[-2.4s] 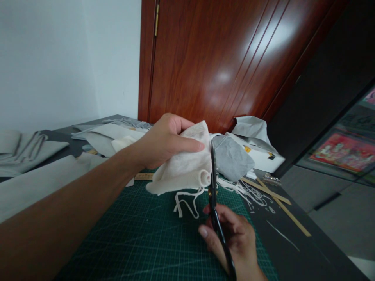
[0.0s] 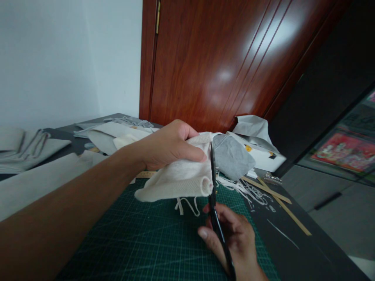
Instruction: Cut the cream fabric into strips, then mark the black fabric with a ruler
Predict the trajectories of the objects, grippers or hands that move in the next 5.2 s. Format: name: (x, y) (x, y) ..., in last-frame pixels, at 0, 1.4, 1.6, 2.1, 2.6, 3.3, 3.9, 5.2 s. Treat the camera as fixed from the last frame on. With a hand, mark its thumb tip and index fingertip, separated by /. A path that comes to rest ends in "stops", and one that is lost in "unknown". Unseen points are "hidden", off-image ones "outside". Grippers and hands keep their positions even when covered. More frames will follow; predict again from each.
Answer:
cream fabric piece: (182, 173) (188, 165) (194, 170) (189, 168) (189, 169) (190, 175) (193, 178) (200, 188)
black scissors: (213, 206) (215, 203) (216, 203) (214, 203) (214, 204) (215, 209) (221, 238) (224, 169)
left hand: (206, 162)/(201, 162) (211, 152)/(206, 135) (210, 144)/(203, 139) (207, 140)/(202, 130) (208, 134)/(207, 139) (207, 149)/(204, 146) (211, 154)/(208, 148) (216, 164)/(211, 161)
right hand: (197, 231)/(202, 215) (198, 225)/(204, 211) (199, 225)/(205, 213) (198, 226)/(203, 212) (197, 228)/(202, 214) (197, 230)/(202, 216) (195, 230)/(198, 210) (200, 226)/(205, 204)

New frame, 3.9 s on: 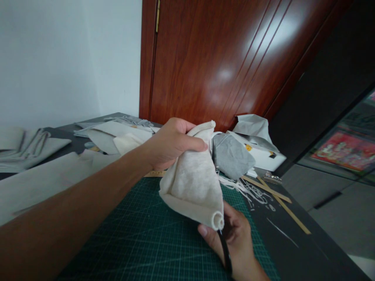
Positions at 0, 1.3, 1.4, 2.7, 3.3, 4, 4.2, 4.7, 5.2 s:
cream fabric piece: (193, 176) (201, 187) (201, 187) (203, 192) (203, 192) (207, 176) (200, 188) (206, 179) (200, 186)
black scissors: (221, 237) (224, 168) (223, 168) (222, 166) (224, 166) (224, 202) (225, 202) (221, 202) (224, 176)
left hand: (211, 152)/(209, 147) (217, 163)/(211, 160) (217, 163)/(212, 160) (217, 168)/(216, 164) (219, 165)/(217, 161) (214, 141)/(214, 147) (213, 146)/(211, 138) (212, 133)/(206, 149) (213, 135)/(208, 150)
right hand: (196, 228)/(199, 208) (201, 224)/(205, 202) (200, 224)/(206, 202) (201, 226)/(211, 220) (203, 229)/(210, 216) (206, 217)/(210, 208) (203, 224)/(209, 208) (203, 222)/(208, 208) (202, 226)/(209, 212)

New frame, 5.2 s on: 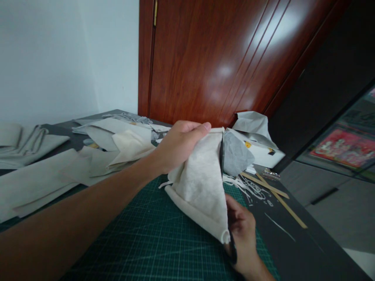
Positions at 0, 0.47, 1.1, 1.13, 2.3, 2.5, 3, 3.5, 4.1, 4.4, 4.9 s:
cream fabric piece: (199, 181) (198, 186) (199, 190) (199, 190) (201, 193) (202, 193) (202, 194) (200, 191) (199, 173) (193, 187) (196, 187)
black scissors: (223, 172) (223, 199) (222, 169) (222, 169) (222, 163) (222, 163) (221, 160) (223, 196) (217, 195) (215, 197) (218, 199)
left hand: (213, 131)/(208, 146) (215, 153)/(214, 152) (213, 153)/(210, 155) (213, 152)/(210, 155) (216, 154)/(212, 158) (216, 155)/(212, 157) (215, 154)/(211, 157) (213, 148)/(209, 141) (212, 128)/(209, 135) (212, 122)/(205, 143) (214, 133)/(210, 146)

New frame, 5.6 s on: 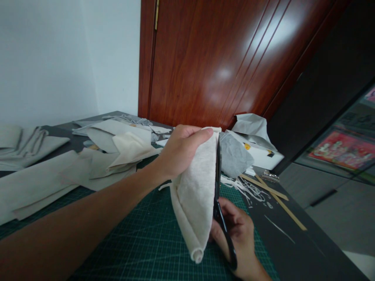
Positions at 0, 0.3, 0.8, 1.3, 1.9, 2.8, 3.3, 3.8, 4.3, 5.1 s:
cream fabric piece: (196, 189) (196, 194) (198, 199) (198, 200) (198, 201) (197, 190) (192, 190) (195, 189) (193, 193) (194, 197)
left hand: (214, 133)/(206, 152) (213, 153)/(211, 154) (215, 153)/(213, 157) (216, 155)/(214, 159) (216, 155)/(214, 159) (213, 140)/(208, 132) (212, 135)/(211, 138) (210, 127)/(208, 145) (211, 136)/(206, 145) (210, 134)/(209, 148)

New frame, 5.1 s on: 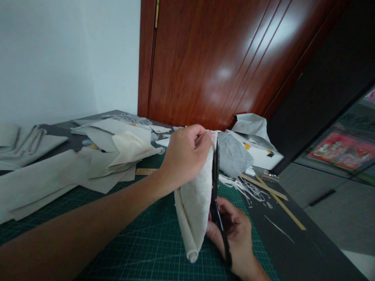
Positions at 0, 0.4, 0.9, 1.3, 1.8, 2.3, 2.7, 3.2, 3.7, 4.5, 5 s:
cream fabric piece: (195, 197) (197, 199) (199, 201) (200, 203) (201, 204) (201, 204) (201, 203) (200, 203) (195, 204) stops
black scissors: (214, 202) (216, 202) (218, 201) (220, 201) (221, 201) (221, 202) (222, 201) (220, 200) (217, 199) stops
left hand: (211, 133)/(210, 147) (216, 139)/(209, 155) (217, 141)/(212, 157) (218, 145)/(214, 160) (218, 145)/(214, 160) (217, 143)/(210, 161) (217, 142)/(211, 161) (217, 141)/(209, 160) (218, 144)/(210, 161) (217, 145)/(207, 164) (218, 148)/(208, 166)
right hand: (196, 228)/(204, 207) (197, 224)/(203, 206) (200, 221)/(205, 205) (199, 219)/(205, 205) (200, 216)/(207, 207) (205, 212)/(207, 208) (205, 211)/(207, 208) (204, 213)/(208, 210) (204, 216)/(205, 209) stops

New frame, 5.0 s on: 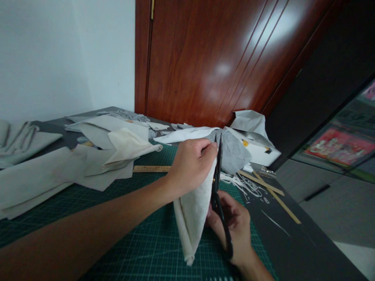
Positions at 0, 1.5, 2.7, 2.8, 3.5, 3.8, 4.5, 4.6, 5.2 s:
cream fabric piece: (193, 202) (192, 203) (176, 197) (173, 196) (135, 144) (126, 147) (104, 154) stops
black scissors: (214, 194) (215, 193) (239, 216) (241, 218) (254, 217) (250, 212) (244, 180) (229, 169) (171, 157)
left hand: (216, 144)/(206, 163) (216, 147)/(204, 163) (177, 221)/(188, 178) (171, 217)/(180, 190) (146, 139)/(141, 140) unknown
right hand: (201, 212)/(203, 200) (206, 206)/(204, 205) unknown

